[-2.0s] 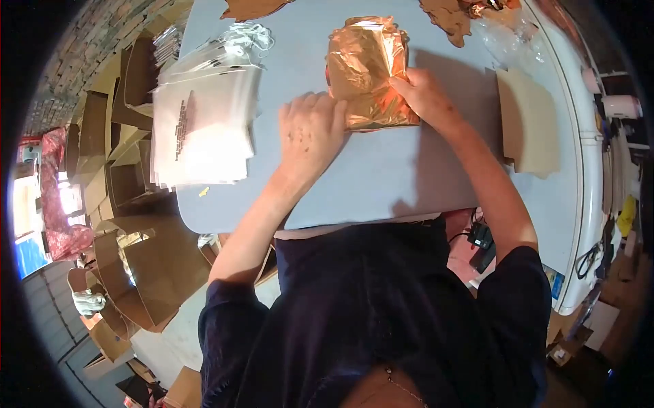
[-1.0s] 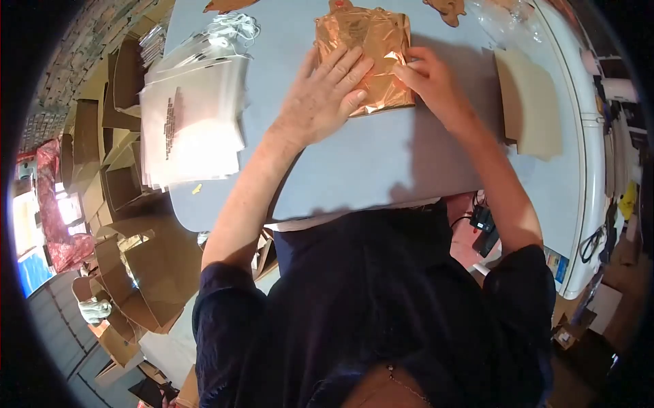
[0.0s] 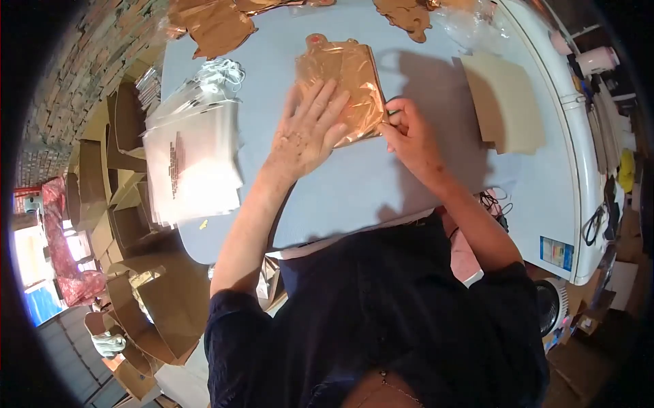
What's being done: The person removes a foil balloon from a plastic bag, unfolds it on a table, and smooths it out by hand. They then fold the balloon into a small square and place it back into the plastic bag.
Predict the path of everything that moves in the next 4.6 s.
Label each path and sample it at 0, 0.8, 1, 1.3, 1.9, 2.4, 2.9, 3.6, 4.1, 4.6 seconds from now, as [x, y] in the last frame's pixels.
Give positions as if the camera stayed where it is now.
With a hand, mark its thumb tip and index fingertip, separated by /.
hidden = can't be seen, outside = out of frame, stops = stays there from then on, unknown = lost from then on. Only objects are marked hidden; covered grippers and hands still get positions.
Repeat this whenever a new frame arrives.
left hand: [343, 126]/[343, 92] [351, 107]/[352, 72] [352, 107]/[352, 70] [351, 107]/[352, 71] [352, 107]/[349, 70] [351, 106]/[351, 71] [354, 108]/[355, 73] stops
right hand: [380, 127]/[387, 111] [389, 119]/[387, 109] [392, 102]/[381, 89] [375, 111]/[358, 90] [367, 107]/[351, 99] [364, 71]/[355, 55] [360, 52]/[352, 26] [344, 41]/[340, 14] [347, 78]/[340, 53] [374, 108]/[381, 72]

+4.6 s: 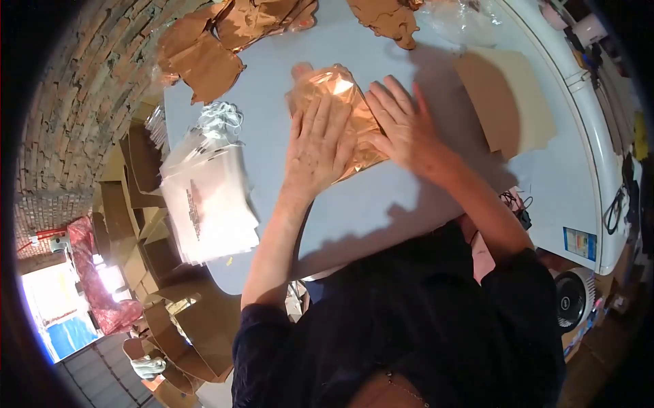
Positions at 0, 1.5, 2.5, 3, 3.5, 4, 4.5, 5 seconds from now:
copper foil balloon: [336, 120] [333, 120] [341, 122] [316, 80] [359, 206] [365, 200] [365, 200] [362, 214]
left hand: [352, 138]/[347, 105] [349, 139]/[341, 106] [351, 140]/[335, 104] [316, 144]/[275, 91] [332, 169]/[333, 129] [360, 182]/[361, 144] [361, 181]/[362, 143] [362, 189]/[366, 152]
right hand: [371, 133]/[371, 95] [336, 128]/[337, 91] [335, 89]/[348, 83] [329, 71]/[328, 62] [399, 223]/[395, 220] [401, 210]/[391, 200] [392, 182]/[381, 140] [405, 235]/[392, 216]

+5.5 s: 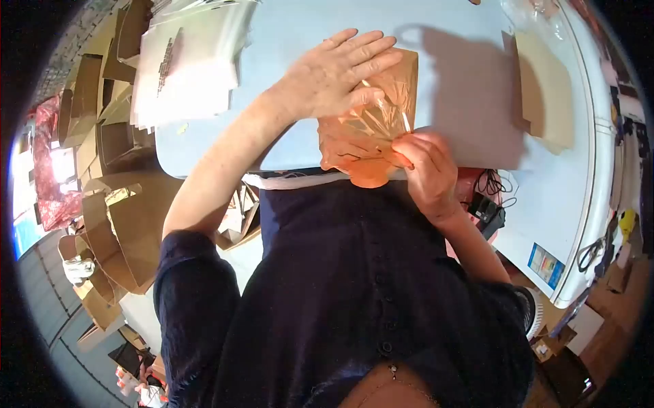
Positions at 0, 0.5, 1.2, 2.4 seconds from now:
copper foil balloon: [368, 118] [368, 97] [367, 90] [361, 93]
left hand: [379, 94]/[398, 55] [318, 151]/[330, 108] [331, 118]/[324, 110] [318, 141]/[322, 126]
right hand: [399, 153]/[399, 143] [408, 139]/[403, 125] [404, 119]/[409, 106] [407, 140]/[408, 129]

